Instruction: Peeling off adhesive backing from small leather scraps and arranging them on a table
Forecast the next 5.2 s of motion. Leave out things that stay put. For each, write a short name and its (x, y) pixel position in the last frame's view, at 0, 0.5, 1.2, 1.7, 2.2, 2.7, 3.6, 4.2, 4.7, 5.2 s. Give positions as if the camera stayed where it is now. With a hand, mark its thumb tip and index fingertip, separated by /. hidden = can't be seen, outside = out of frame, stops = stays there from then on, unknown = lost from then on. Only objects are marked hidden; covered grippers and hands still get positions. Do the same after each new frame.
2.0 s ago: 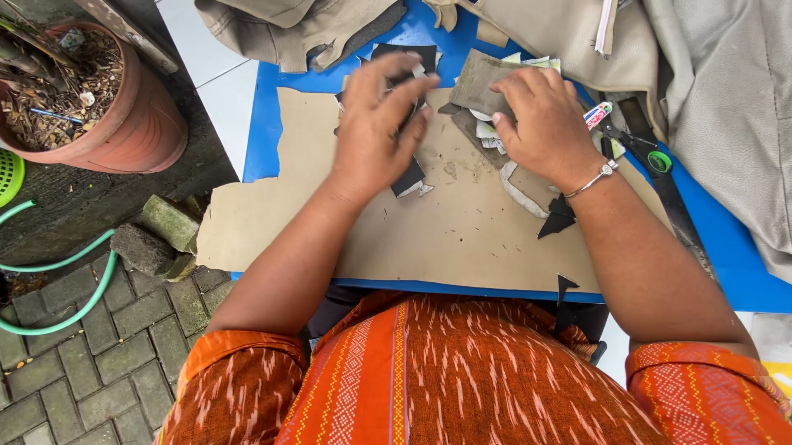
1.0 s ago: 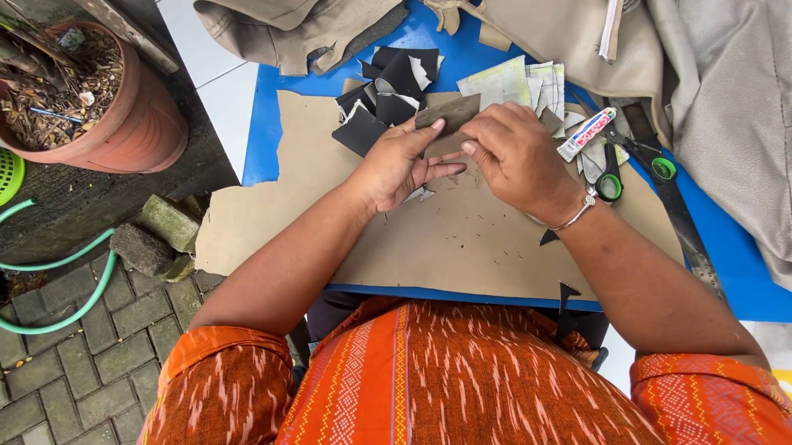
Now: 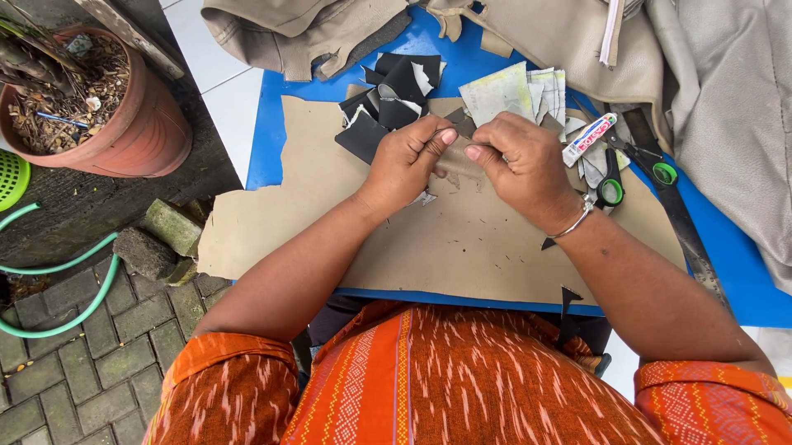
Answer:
small taupe leather scrap: (455, 140) (442, 139) (409, 138) (398, 148) stops
black leather scrap with white backing: (497, 95) (497, 95) (497, 95) (493, 96) (492, 95) (485, 101) (452, 148) (454, 155) (456, 145) (450, 129)
left hand: (450, 130)/(458, 138) (452, 132)/(445, 124) (413, 139)/(413, 140) (464, 155)/(471, 147) (466, 161)/(469, 153) (465, 160)/(469, 131) (462, 149)/(465, 126) (444, 130)/(450, 133) (457, 146)/(449, 107) (452, 139)/(433, 85)
right hand: (467, 140)/(475, 149) (476, 132)/(476, 146) (531, 98)/(532, 88) (503, 143)/(503, 122) (495, 135)/(497, 132) (495, 130)/(494, 126) (466, 138)/(464, 128) (474, 140)/(477, 138) (479, 127)/(474, 128) (471, 152)/(473, 116)

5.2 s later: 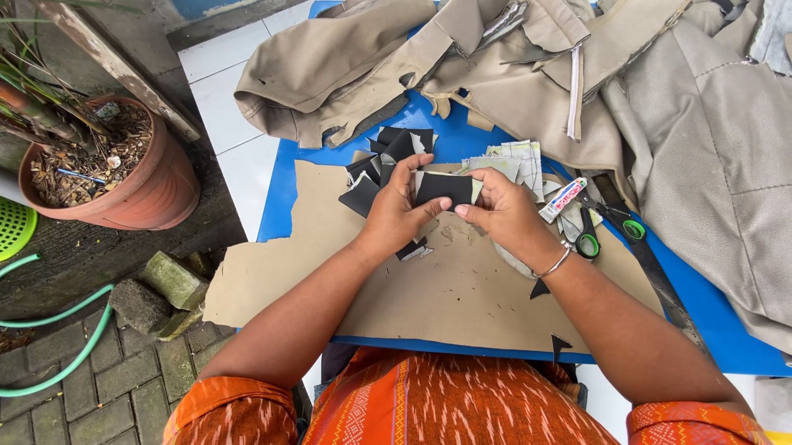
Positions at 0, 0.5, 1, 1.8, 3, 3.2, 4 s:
black leather scrap with white backing: (444, 190) (408, 173) (391, 176) stops
black leather scrap with white backing: (491, 167) (486, 181) (454, 194) stops
left hand: (446, 199)/(429, 154) (400, 189)/(405, 144) (464, 216)/(444, 174) (446, 189)/(448, 187) (476, 256)/(458, 209) (477, 258)/(459, 206) (448, 197)/(440, 171)
right hand: (464, 210)/(464, 179) (482, 211)/(480, 184) (469, 193)/(461, 191) (470, 190)/(477, 174) (473, 185)/(464, 182) (466, 198)/(465, 179) (462, 194)/(465, 178)

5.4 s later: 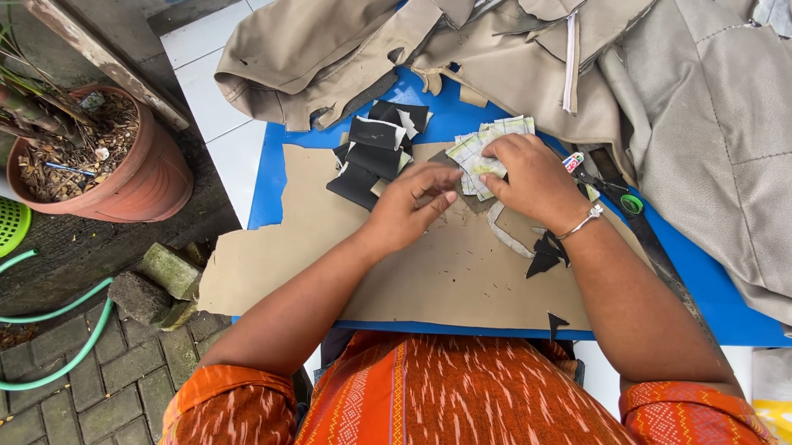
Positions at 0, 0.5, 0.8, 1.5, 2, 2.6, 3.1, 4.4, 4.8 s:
gray leather scrap with white backing: (474, 158) (435, 169) (445, 177) (445, 191) (450, 178) (444, 176) (398, 160) (378, 164) (378, 164)
black leather scrap with white backing: hidden hidden hidden hidden hidden hidden (477, 163) (522, 131) (439, 167)
left hand: (458, 197)/(463, 175) (427, 162)/(436, 157) (433, 161)/(445, 166) (448, 193)/(459, 181) (442, 180)/(440, 183) (442, 181)/(437, 158) (391, 153)/(398, 125) (447, 186)/(449, 155) (426, 164)/(429, 149)
right hand: (487, 178)/(486, 153) (438, 193)/(433, 174) (459, 168)/(462, 147) (447, 177)/(450, 170) (451, 171)/(453, 163) (458, 177)/(454, 174) (480, 190)/(478, 154) (554, 115)/(557, 113) (483, 167)/(455, 158)

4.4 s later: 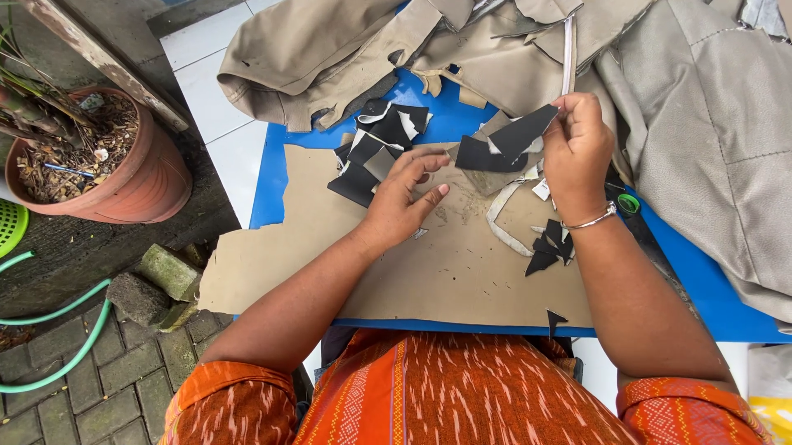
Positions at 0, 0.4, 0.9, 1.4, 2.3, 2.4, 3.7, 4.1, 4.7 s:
black leather scrap with white backing: (522, 131) (437, 167) (455, 172) (447, 178) (434, 179) (440, 176) (452, 164) (409, 147) (395, 147)
left hand: (448, 185)/(450, 154) (427, 163)/(429, 149) (441, 168)/(448, 164) (472, 250)/(454, 192) (459, 230)/(446, 191) (459, 228)/(448, 191) (446, 177)/(441, 168) (408, 161)/(398, 145) (394, 201)/(403, 190)
right hand: (554, 115)/(557, 113) (483, 166)/(456, 158) (460, 164)/(465, 159) (455, 180)/(459, 169) (460, 205)/(446, 172) (461, 218)/(449, 184) (488, 168)/(489, 143) (479, 168)/(487, 157) (489, 157)/(490, 148)

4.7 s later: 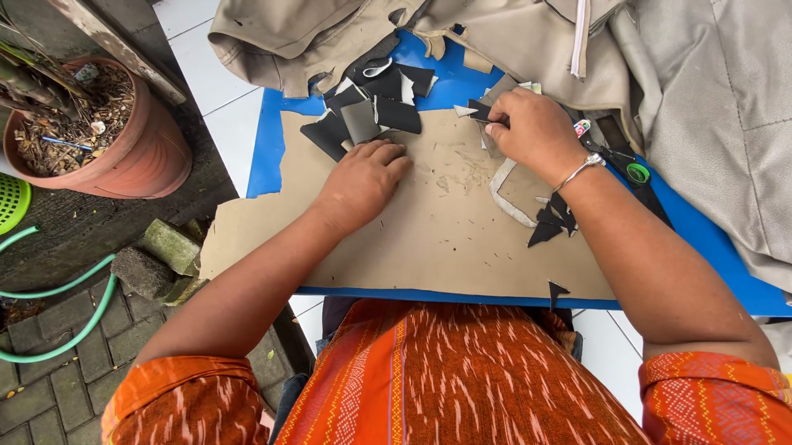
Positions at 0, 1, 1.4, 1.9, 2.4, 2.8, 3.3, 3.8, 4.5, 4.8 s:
rounded black leather scrap with white backing: (480, 112) (473, 120) (472, 118) (427, 151) (447, 159) (443, 149) (441, 153) (448, 156) (452, 162) (451, 164)
large stained taupe leather scrap: (500, 91) (500, 91) (500, 91) (476, 122) (503, 103) stops
left hand: (396, 175)/(405, 164) (468, 188)/(474, 148) (464, 131)/(450, 103) (424, 157)/(412, 112) (436, 174)/(425, 129) (454, 231)/(456, 172) (463, 227)/(450, 172) (455, 190)/(448, 169) (441, 159)/(448, 145) (436, 160)/(447, 150)
right hand: (495, 129)/(496, 120) (487, 116)/(488, 112) (491, 98)/(485, 102) (478, 158)/(467, 148) (455, 175)/(457, 169) (458, 170)/(457, 139) (459, 168)/(453, 154) (471, 167)/(472, 155) (473, 165)/(471, 157) (473, 159)/(468, 150)

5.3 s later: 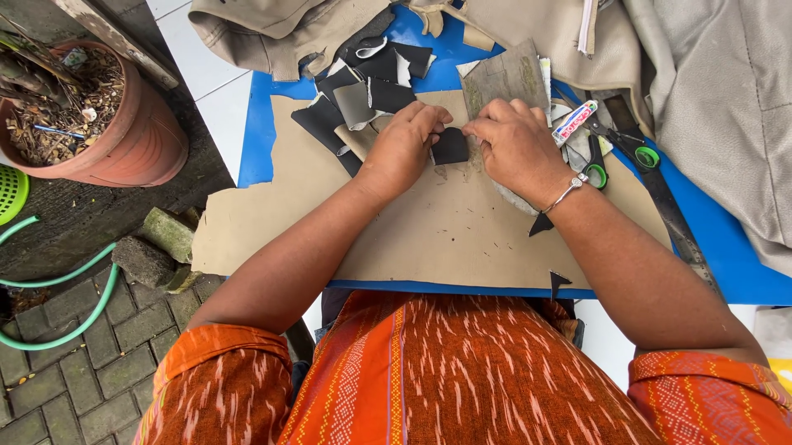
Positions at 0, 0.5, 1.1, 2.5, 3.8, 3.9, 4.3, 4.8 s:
rounded black leather scrap with white backing: (449, 146) (450, 146) (447, 144) (385, 81) stops
large stained taupe leather scrap: (504, 80) (504, 80) (504, 80) (440, 128) (443, 133) (443, 134) (442, 139) (454, 141)
left hand: (438, 138)/(447, 120) (434, 148)/(444, 143) (441, 174)/(450, 155) (436, 129)/(438, 111) (413, 106)/(452, 117) (424, 124)/(450, 121) (446, 146)/(455, 131) (447, 155)/(446, 108)
right hand: (480, 140)/(472, 138) (478, 141)/(469, 137) (472, 143)/(461, 140) (469, 131)/(461, 137) (481, 114)/(483, 120) (484, 111)/(484, 120) (478, 114)/(478, 120) (472, 130)/(470, 127)

